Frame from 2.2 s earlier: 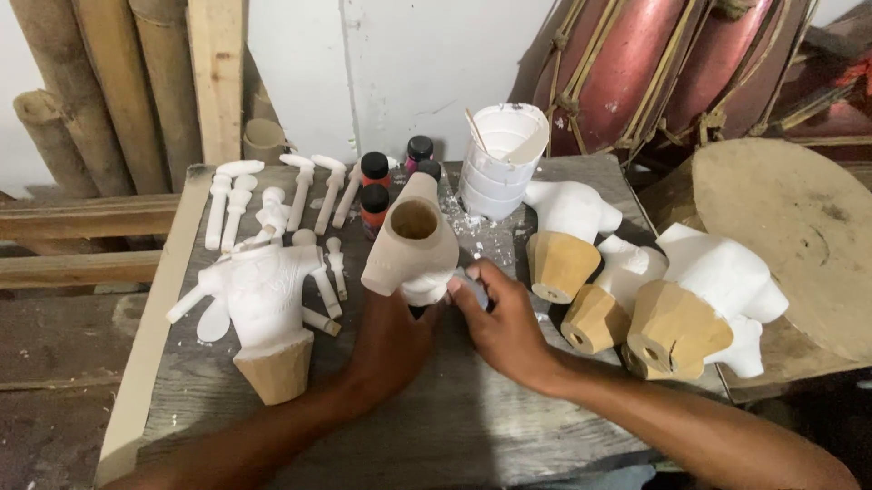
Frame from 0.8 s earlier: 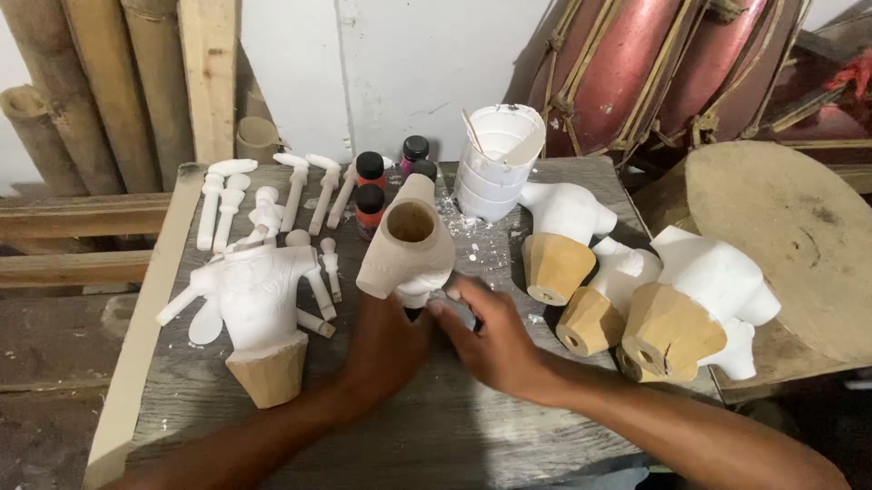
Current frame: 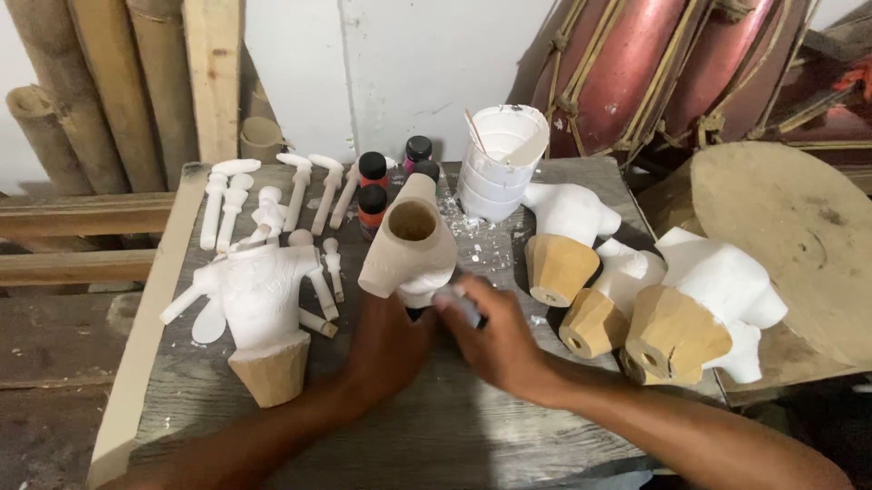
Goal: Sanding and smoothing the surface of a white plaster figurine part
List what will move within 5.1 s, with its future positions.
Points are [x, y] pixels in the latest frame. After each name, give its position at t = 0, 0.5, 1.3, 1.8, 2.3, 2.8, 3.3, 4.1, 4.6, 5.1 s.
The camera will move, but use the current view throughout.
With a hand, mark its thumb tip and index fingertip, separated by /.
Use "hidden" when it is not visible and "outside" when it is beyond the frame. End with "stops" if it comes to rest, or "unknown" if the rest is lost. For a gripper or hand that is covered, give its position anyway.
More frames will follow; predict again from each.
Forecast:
small grey piece of sandpaper: [461, 305] [469, 295] [471, 288] [467, 296] [468, 290] [468, 292] [469, 289] [464, 299] [466, 289] [465, 301]
left hand: [456, 281]/[427, 261] [449, 278]/[417, 252] [433, 303]/[431, 289] [442, 270]/[422, 271] [450, 289]/[430, 273] [447, 282]/[420, 269] [445, 275]/[424, 265] [448, 285]/[421, 268] [443, 282]/[425, 265] [440, 281]/[408, 248]
right hand: [430, 305]/[443, 307] [443, 296]/[453, 305] [451, 284]/[459, 294] [450, 293]/[460, 307] [448, 289]/[457, 303] [443, 287]/[450, 297] [450, 288]/[461, 298] [436, 295]/[447, 299] [446, 290]/[453, 300] [440, 293]/[452, 310]

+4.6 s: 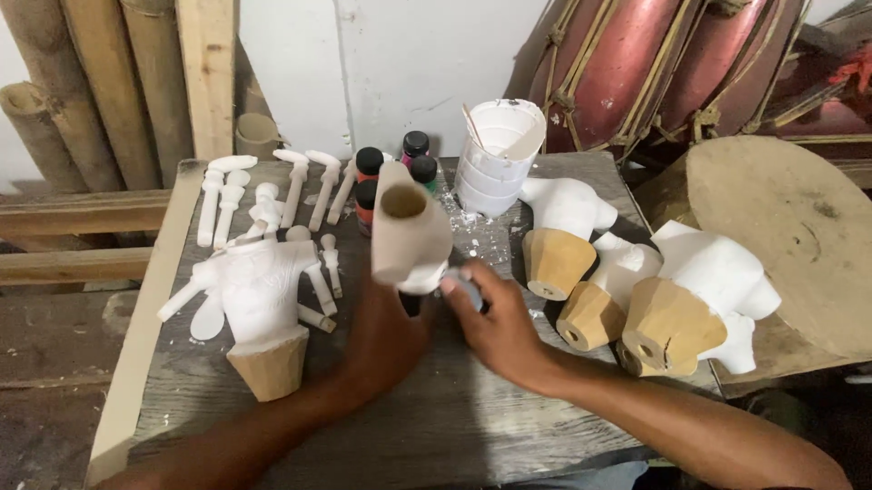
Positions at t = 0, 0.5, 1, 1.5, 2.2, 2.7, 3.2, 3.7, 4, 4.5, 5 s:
white carved figurine torso with neck hole: [410, 235] [411, 254] stops
small grey piece of sandpaper: [463, 287] [462, 298] [456, 306] [455, 306] [458, 298] [462, 297] [460, 293] [464, 292] [456, 304] stops
left hand: [440, 280]/[423, 263] [437, 279]/[405, 247] [440, 291]/[414, 246] [442, 293]/[415, 261] [438, 287]/[406, 262] [445, 281]/[431, 267] [434, 277]/[421, 259] [432, 282]/[420, 259] [437, 286]/[420, 259] [439, 291]/[419, 262] [430, 275]/[413, 248]
right hand: [443, 288]/[450, 298] [437, 291]/[449, 307] [435, 304]/[448, 311] [433, 303]/[446, 317] [432, 297]/[444, 299] [432, 290]/[441, 295] [435, 291]/[445, 300] [439, 289]/[452, 299] [431, 300]/[442, 307] stops

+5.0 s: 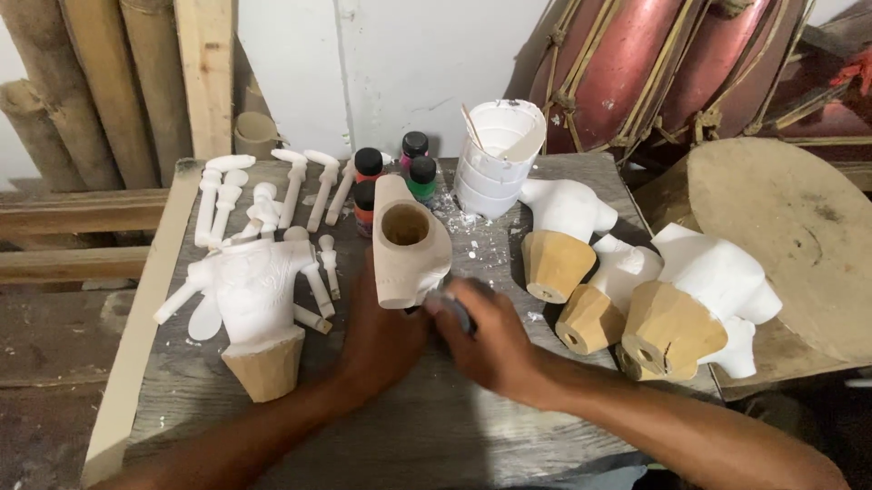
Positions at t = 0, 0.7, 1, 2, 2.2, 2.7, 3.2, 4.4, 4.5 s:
small grey piece of sandpaper: [454, 309] [457, 303] [455, 311] [454, 307] [459, 299] [461, 298] [461, 296] [468, 285] [458, 302]
left hand: [428, 278]/[411, 250] [438, 294]/[426, 266] [432, 289]/[412, 261] [442, 291]/[415, 258] [439, 288]/[409, 258] [432, 282]/[418, 264] [445, 285]/[416, 261] [430, 276]/[404, 248] [442, 283]/[419, 247]
right hand: [432, 308]/[436, 312] [435, 300]/[445, 306] [434, 308]/[448, 312] [430, 304]/[434, 312] [433, 296]/[444, 308] [428, 289]/[439, 299] [433, 295]/[443, 304] [455, 284]/[464, 288] [439, 302]/[443, 301]

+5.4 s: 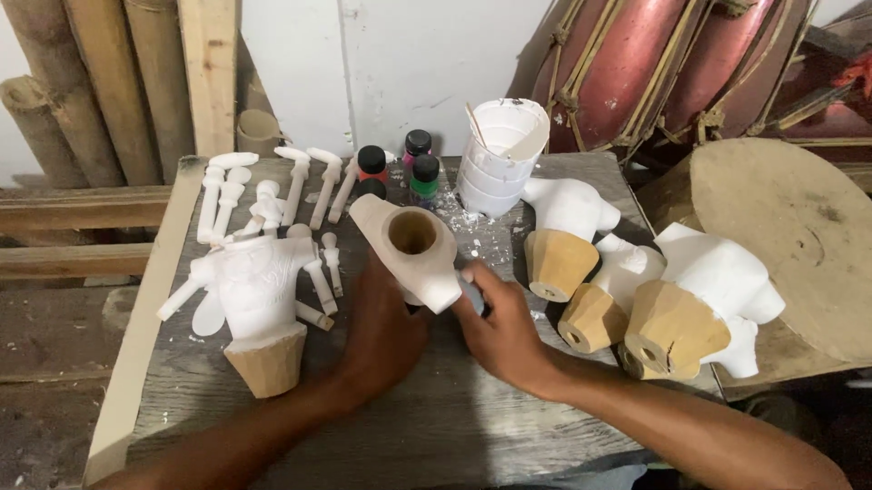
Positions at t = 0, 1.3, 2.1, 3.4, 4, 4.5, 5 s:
left hand: [445, 281]/[417, 237] [442, 290]/[409, 237] [447, 291]/[411, 233] [429, 296]/[407, 245] [431, 295]/[407, 245] [437, 293]/[410, 245] [442, 291]/[412, 244]
right hand: [451, 288]/[459, 296] [445, 291]/[448, 299] [439, 296]/[440, 299] [452, 290]/[455, 292] [439, 302]/[437, 298] [445, 296]/[443, 296] [450, 294]/[448, 287]

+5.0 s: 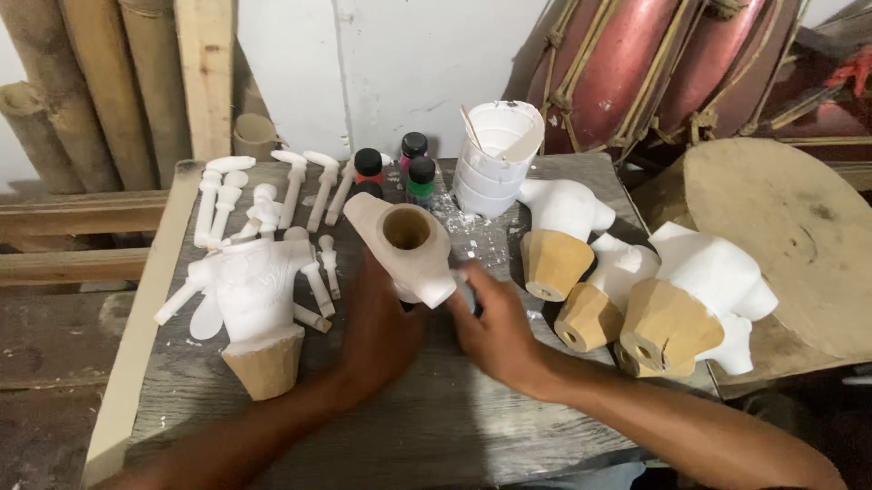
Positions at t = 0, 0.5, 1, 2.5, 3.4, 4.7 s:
right hand: [447, 295]/[445, 288] [455, 286]/[460, 294] [459, 282]/[460, 290] [445, 293]/[439, 292] [445, 280]/[442, 278] [430, 282]/[435, 285]

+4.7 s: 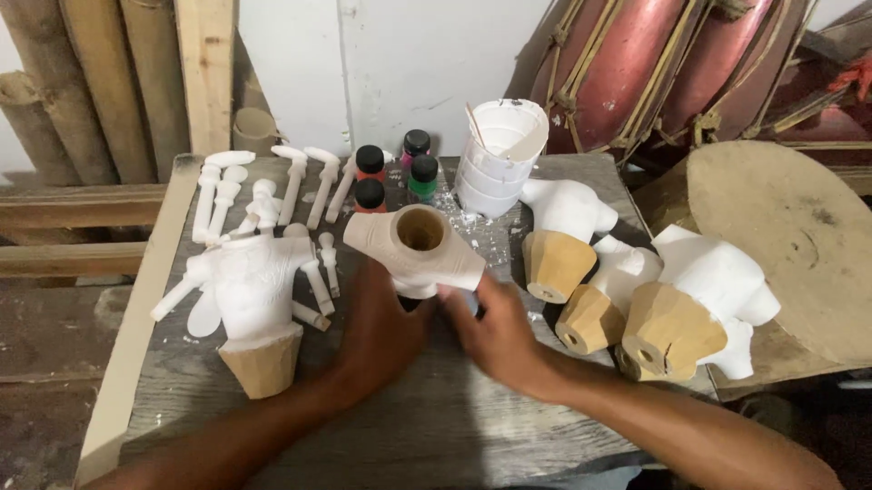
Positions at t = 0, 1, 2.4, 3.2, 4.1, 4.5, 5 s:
left hand: [441, 282]/[413, 253] [437, 281]/[408, 244] [438, 284]/[397, 277] [439, 286]/[413, 241] [434, 285]/[413, 234] [435, 284]/[409, 235] [435, 285]/[418, 239]
right hand: [432, 282]/[437, 285] [452, 284]/[449, 287] [437, 292]/[446, 302] [445, 280]/[440, 275] [437, 287]/[433, 273] [441, 278]/[435, 274] [439, 284]/[442, 298]

